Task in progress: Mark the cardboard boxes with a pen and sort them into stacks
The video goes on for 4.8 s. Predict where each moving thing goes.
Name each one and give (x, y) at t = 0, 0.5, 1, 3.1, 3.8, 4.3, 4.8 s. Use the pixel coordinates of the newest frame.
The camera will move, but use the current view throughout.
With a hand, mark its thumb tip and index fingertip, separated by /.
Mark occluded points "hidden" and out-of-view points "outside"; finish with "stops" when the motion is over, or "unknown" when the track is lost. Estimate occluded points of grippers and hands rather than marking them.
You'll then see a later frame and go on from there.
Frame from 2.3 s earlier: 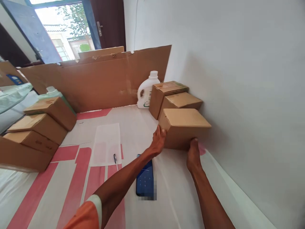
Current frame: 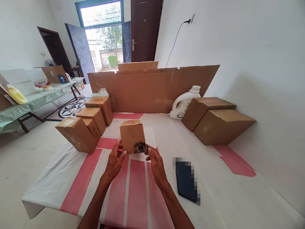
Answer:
small plain cardboard box with torn corner: (132, 136) (130, 130) (135, 145) hidden (154, 206) (149, 201) (144, 200)
clear pen with black grip: (159, 171) (159, 171) (159, 171) (195, 200) (206, 193) (179, 142) (160, 157)
left hand: (125, 150)/(123, 141) (120, 131)/(116, 124) (116, 152)/(116, 139) unknown
right hand: (149, 148)/(143, 145) (143, 132)/(143, 128) (146, 134)/(141, 130) (166, 182)/(157, 178) (166, 179)/(161, 187) (170, 142)/(169, 149) (161, 167)/(162, 168)

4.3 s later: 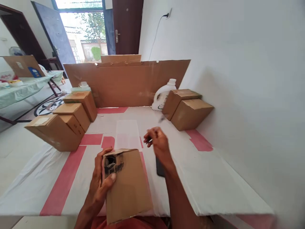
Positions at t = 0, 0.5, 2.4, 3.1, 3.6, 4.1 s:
small plain cardboard box with torn corner: (127, 184) (123, 185) (107, 192) (115, 170) (116, 159) (123, 153)
clear pen with black grip: (155, 129) (142, 146) hidden (143, 152) stops
black smartphone: (160, 168) (160, 168) (134, 188) (164, 159) (163, 157) (163, 160)
left hand: (115, 170)/(111, 150) (113, 168)/(109, 150) (106, 175)/(106, 152) (103, 157)/(106, 145) (102, 143)/(108, 138) (108, 155)/(109, 148)
right hand: (147, 131)/(147, 137) (143, 154)/(144, 155) (151, 178)/(114, 197) (166, 156)/(167, 161) (154, 162)/(158, 154) (132, 168)/(128, 163)

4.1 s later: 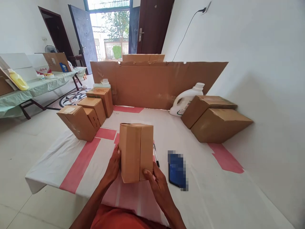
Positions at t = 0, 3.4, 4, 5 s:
small plain cardboard box with torn corner: (136, 152) hidden (70, 141) (70, 141)
longer taped cardboard box: (219, 126) (218, 121) (139, 124) (134, 141)
left hand: (122, 150)/(123, 144) (198, 120)/(195, 118) (117, 130)/(123, 128) (118, 151)/(113, 141)
right hand: (145, 168)/(141, 163) (228, 135)/(218, 133) (146, 135)/(144, 130) (152, 152)/(147, 148)

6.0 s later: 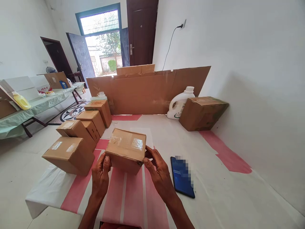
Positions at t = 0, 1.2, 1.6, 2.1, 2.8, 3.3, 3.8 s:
longer taped cardboard box: (126, 150) (129, 205) (133, 205) (127, 206) (125, 215) stops
clear pen with black grip: (158, 160) (158, 160) (158, 160) (158, 160) (160, 160) (163, 187) (168, 185)
left hand: (109, 156)/(112, 164) (132, 170)/(127, 161) (136, 180)/(127, 175) (127, 184)/(124, 173) (128, 189)/(128, 175) stops
right hand: (144, 156)/(142, 146) (141, 190)/(139, 183) (145, 180)/(145, 165) (131, 196)/(136, 167) (156, 164)/(161, 170) (139, 178)/(136, 180) (145, 180)/(145, 190)

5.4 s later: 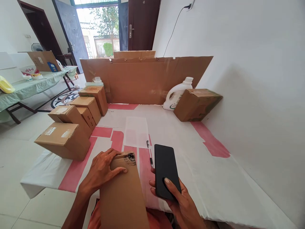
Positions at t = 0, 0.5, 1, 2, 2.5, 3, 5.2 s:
longer taped cardboard box: (122, 193) (109, 196) (110, 196) (121, 190) (121, 182) (110, 188) hidden
black smartphone: (166, 172) (152, 181) (136, 192) (171, 162) stops
left hand: (125, 167)/(123, 158) (117, 164)/(120, 166) (119, 165)/(124, 159) (122, 164)/(121, 155) (114, 156)/(111, 144) (74, 188)/(91, 171) (176, 105)/(169, 102)

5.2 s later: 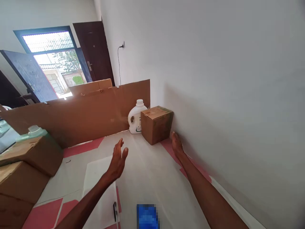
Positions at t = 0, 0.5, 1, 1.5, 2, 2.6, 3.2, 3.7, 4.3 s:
cardboard box with green print: (157, 124) (160, 123) (139, 135) (78, 186) outside outside outside outside hidden
right hand: (168, 130)/(170, 128) (171, 124)/(167, 126) (153, 142)/(149, 142) (84, 218)/(90, 197) outside outside outside outside/(43, 208) unknown

